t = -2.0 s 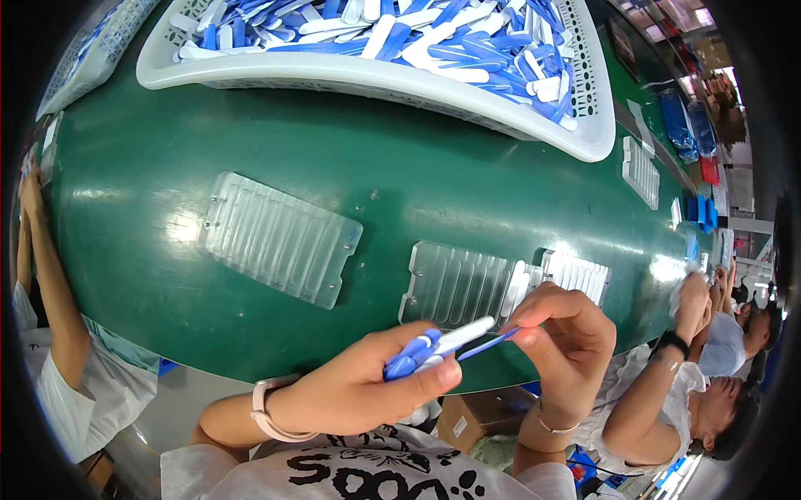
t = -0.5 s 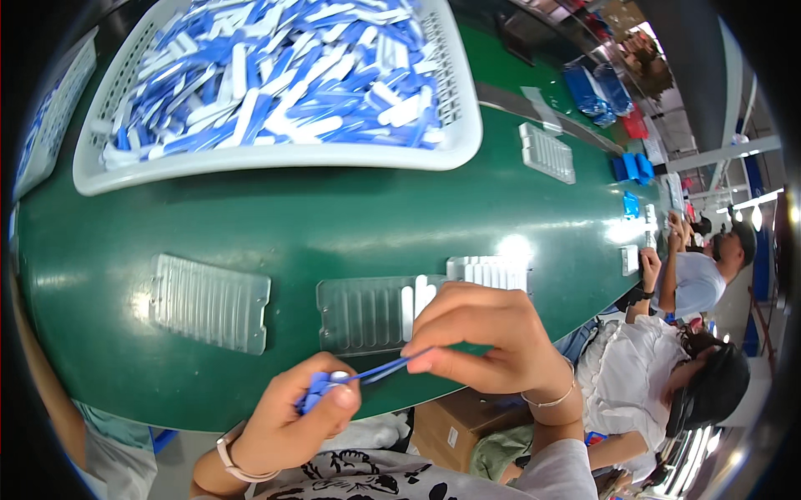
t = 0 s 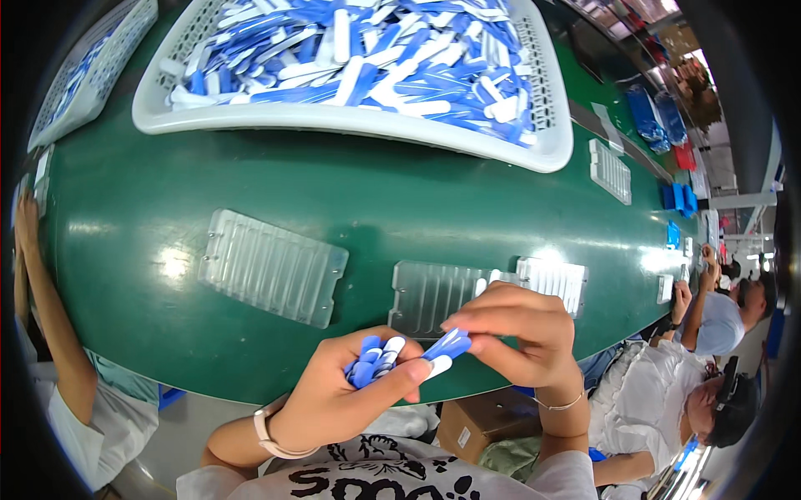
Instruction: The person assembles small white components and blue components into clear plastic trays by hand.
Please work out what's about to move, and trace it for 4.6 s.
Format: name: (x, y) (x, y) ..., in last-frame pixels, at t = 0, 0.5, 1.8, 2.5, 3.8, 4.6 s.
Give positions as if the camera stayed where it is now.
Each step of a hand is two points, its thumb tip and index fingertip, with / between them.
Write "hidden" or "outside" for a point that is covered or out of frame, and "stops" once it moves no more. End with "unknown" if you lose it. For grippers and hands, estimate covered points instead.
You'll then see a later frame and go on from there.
bunch of blue and white sticks: (378, 359) (376, 366) (345, 356) (329, 351) (323, 358) (330, 347)
left hand: (424, 368)/(423, 367) (423, 373)/(415, 368) (401, 368)/(397, 365) (384, 356)/(385, 347) (379, 362)/(379, 349) (386, 350)/(387, 340)
right hand: (465, 347)/(451, 328) (459, 348)/(452, 322) (445, 395)/(436, 346) (460, 334)/(460, 320) (506, 284)/(507, 272) (503, 335)/(509, 334)

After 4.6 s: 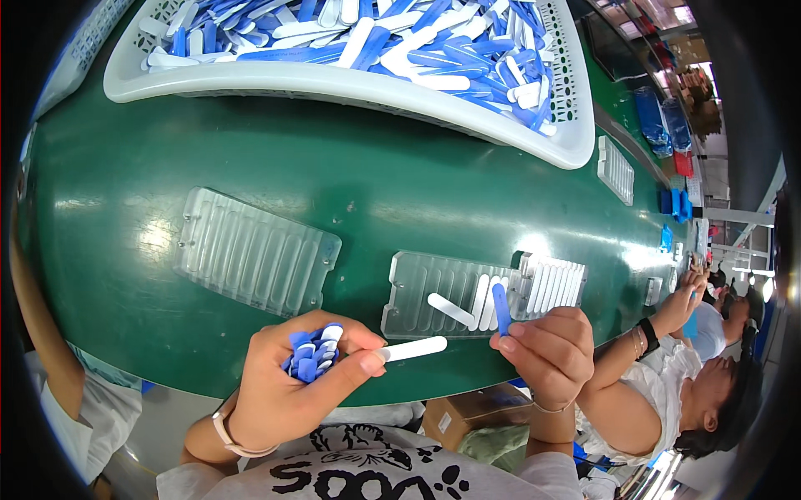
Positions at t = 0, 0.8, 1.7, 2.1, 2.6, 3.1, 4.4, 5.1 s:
bunch of blue and white sticks: (312, 352) (313, 364) (347, 369) (353, 368) (376, 366) (365, 356) (354, 355) (334, 359)
left hand: (374, 357)/(375, 344) (373, 370)/(375, 355) (399, 369)/(406, 373) (408, 376)/(407, 385) (427, 365)/(413, 384) (335, 276)/(413, 336) (387, 360)/(405, 365) (367, 358)/(377, 360)
right hand: (499, 338)/(507, 340) (467, 306)/(481, 263) (450, 372)/(450, 362) (455, 404)/(467, 382) (459, 383)/(477, 383) (442, 344)/(472, 308) (493, 343)/(491, 326) (458, 304)/(465, 286)

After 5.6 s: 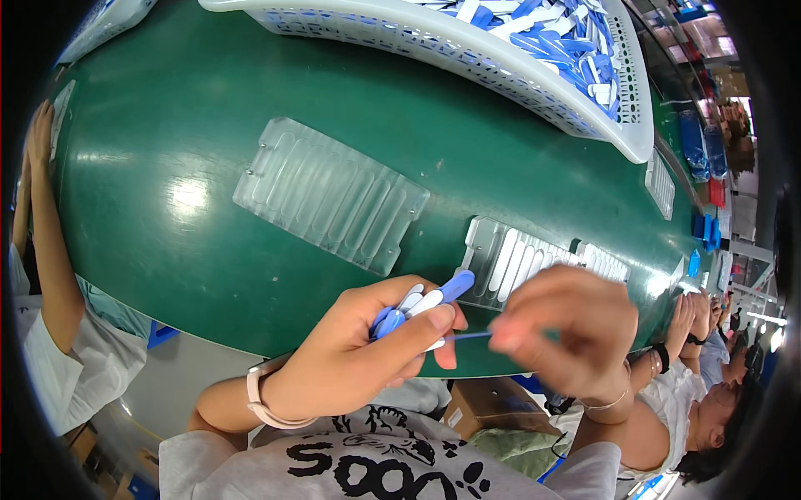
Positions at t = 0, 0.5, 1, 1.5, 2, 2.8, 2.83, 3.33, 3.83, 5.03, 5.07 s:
bunch of blue and white sticks: (408, 312) (407, 313) (386, 305) (387, 299) (161, 218) (186, 204) (187, 206) (315, 302) (418, 341) (459, 345) (460, 345)
clear plastic tray: (513, 262) (513, 262) (513, 262) (513, 262) (579, 265) (593, 268) stops
clear plastic tray: (660, 185) (660, 185) (660, 185) (660, 185) (660, 185) (652, 234) (637, 254) (496, 271) stops
left hand: (447, 315)/(445, 326) (446, 311)/(440, 314) (427, 304)/(427, 315) (425, 301)/(429, 307) (166, 182)/(188, 191) (198, 189)/(213, 203) (200, 189)/(215, 202) (351, 307)/(348, 315) (455, 346)/(458, 343) (490, 350)/(496, 359) (488, 348)/(495, 357)
right hand: (496, 348)/(494, 331) (518, 331)/(513, 292) (473, 310)/(484, 282) (458, 342)/(495, 294) (540, 301)/(580, 225) (628, 269)/(680, 202) (611, 291)/(670, 212) (485, 314)/(517, 240) (495, 341)/(500, 328) (568, 282)/(573, 265) (561, 274)/(567, 256)

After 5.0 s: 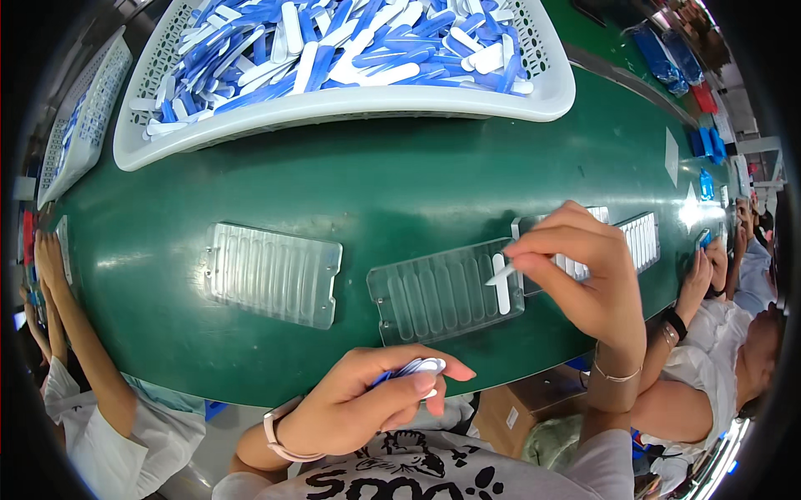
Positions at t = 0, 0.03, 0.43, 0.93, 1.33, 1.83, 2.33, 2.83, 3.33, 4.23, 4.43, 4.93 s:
bunch of blue and white sticks: (411, 372) (411, 372) (411, 381) (394, 382) (384, 380) (392, 375) (382, 365) (374, 370) (346, 361) (306, 356) (309, 357) (306, 371)
blue and white stick: hidden hidden hidden (438, 379) (402, 317) stops
left hand: (434, 374)/(462, 376) (431, 373)/(460, 375) (422, 385)/(462, 373) (423, 391)/(446, 381) (423, 392)/(456, 375) (429, 387)/(442, 380) (417, 367)/(430, 363) (408, 372)/(420, 372) (381, 357)/(393, 361) (333, 351)/(348, 357) (337, 352)/(352, 358) (333, 367)/(350, 371)
right hand: (521, 280)/(520, 261) (514, 273)/(514, 252) (490, 323)/(485, 291) (479, 378)/(475, 375) (475, 392)/(462, 405) (476, 395)/(478, 405) (520, 310)/(518, 296) (477, 336)/(490, 301) (480, 338)/(500, 285) (474, 343)/(494, 285) (471, 337)/(494, 270) (440, 340)/(440, 295)

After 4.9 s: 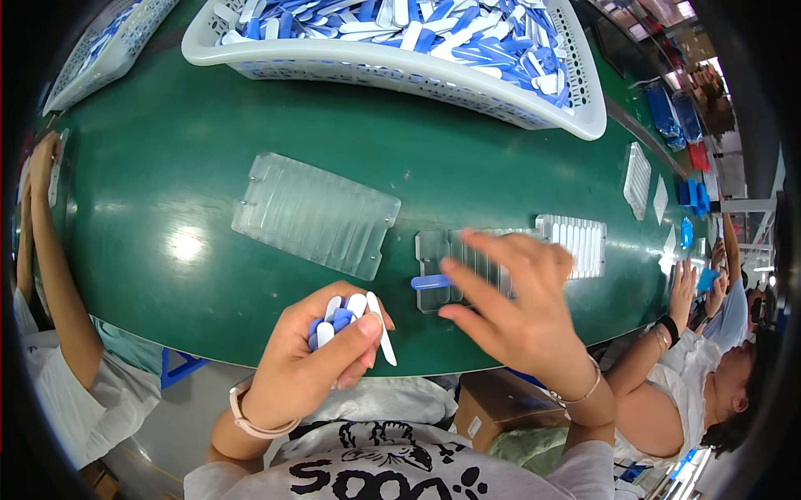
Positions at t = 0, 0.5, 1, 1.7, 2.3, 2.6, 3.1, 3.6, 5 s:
bunch of blue and white sticks: (338, 322) (361, 319) (357, 333) (360, 332) (386, 323) (393, 322) (368, 317) (385, 316) (384, 314)
blue and white stick: (436, 281) (503, 268) (490, 260) stops
left hand: (373, 318)/(385, 327) (400, 315)/(410, 323) (410, 331)/(410, 318) (416, 341)/(407, 328) (399, 361)/(434, 292) (425, 343)/(438, 305) (405, 317)/(417, 317) (407, 331)/(428, 299) (403, 304)/(420, 284)
right hand: (459, 313)/(472, 267) (518, 265)/(520, 266) (467, 312)/(478, 259) (476, 356)/(458, 343) (491, 260)/(494, 219) (456, 333)/(441, 300) (466, 329)/(468, 321) (499, 263)/(503, 252) (418, 373)/(422, 342)

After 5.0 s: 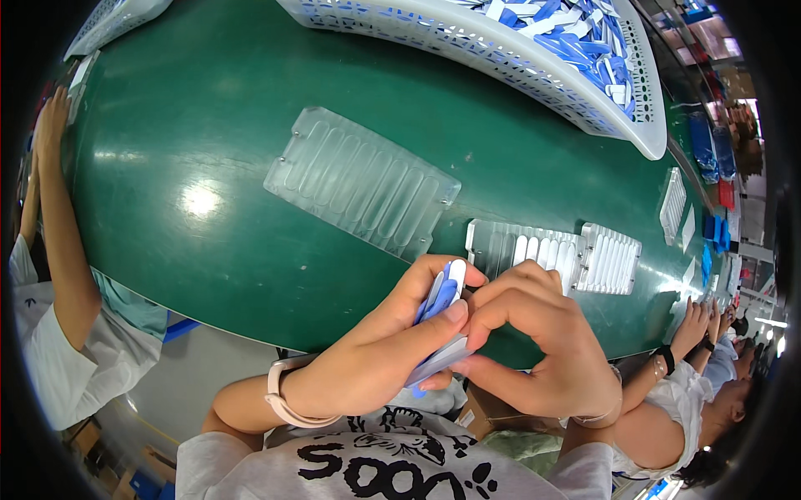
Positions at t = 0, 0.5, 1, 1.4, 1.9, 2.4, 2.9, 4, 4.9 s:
bunch of blue and white sticks: (438, 306) (426, 305) (428, 315) (421, 310) (407, 301) (427, 327) (184, 195) (342, 228) (190, 240)
clear plastic tray: (523, 257) (523, 257) (523, 257) (523, 257) (523, 257) (523, 257) (530, 262) (613, 268) (613, 268)
clear plastic tray: (362, 184) (362, 184) (362, 184) (362, 184) (362, 184) (362, 184) (362, 184) (486, 247) (549, 261)
clear plastic tray: (672, 206) (672, 206) (672, 206) (672, 206) (672, 206) (672, 206) (672, 206) (677, 209) (335, 299)
left hand: (464, 298)/(477, 278) (446, 292)/(468, 287) (461, 330)/(453, 330) (460, 325)/(458, 316) (451, 311)/(442, 304) (469, 340)/(463, 327) (219, 177)/(224, 167) (376, 233)/(380, 227) (190, 217)/(193, 173)
right hand: (463, 372)/(476, 341) (473, 346)/(471, 336) (487, 326)/(474, 310) (497, 310)/(493, 300) (512, 310)/(514, 297) (502, 330)/(515, 308) (471, 337)/(493, 288) (691, 215)/(675, 179) (394, 346)/(367, 250)

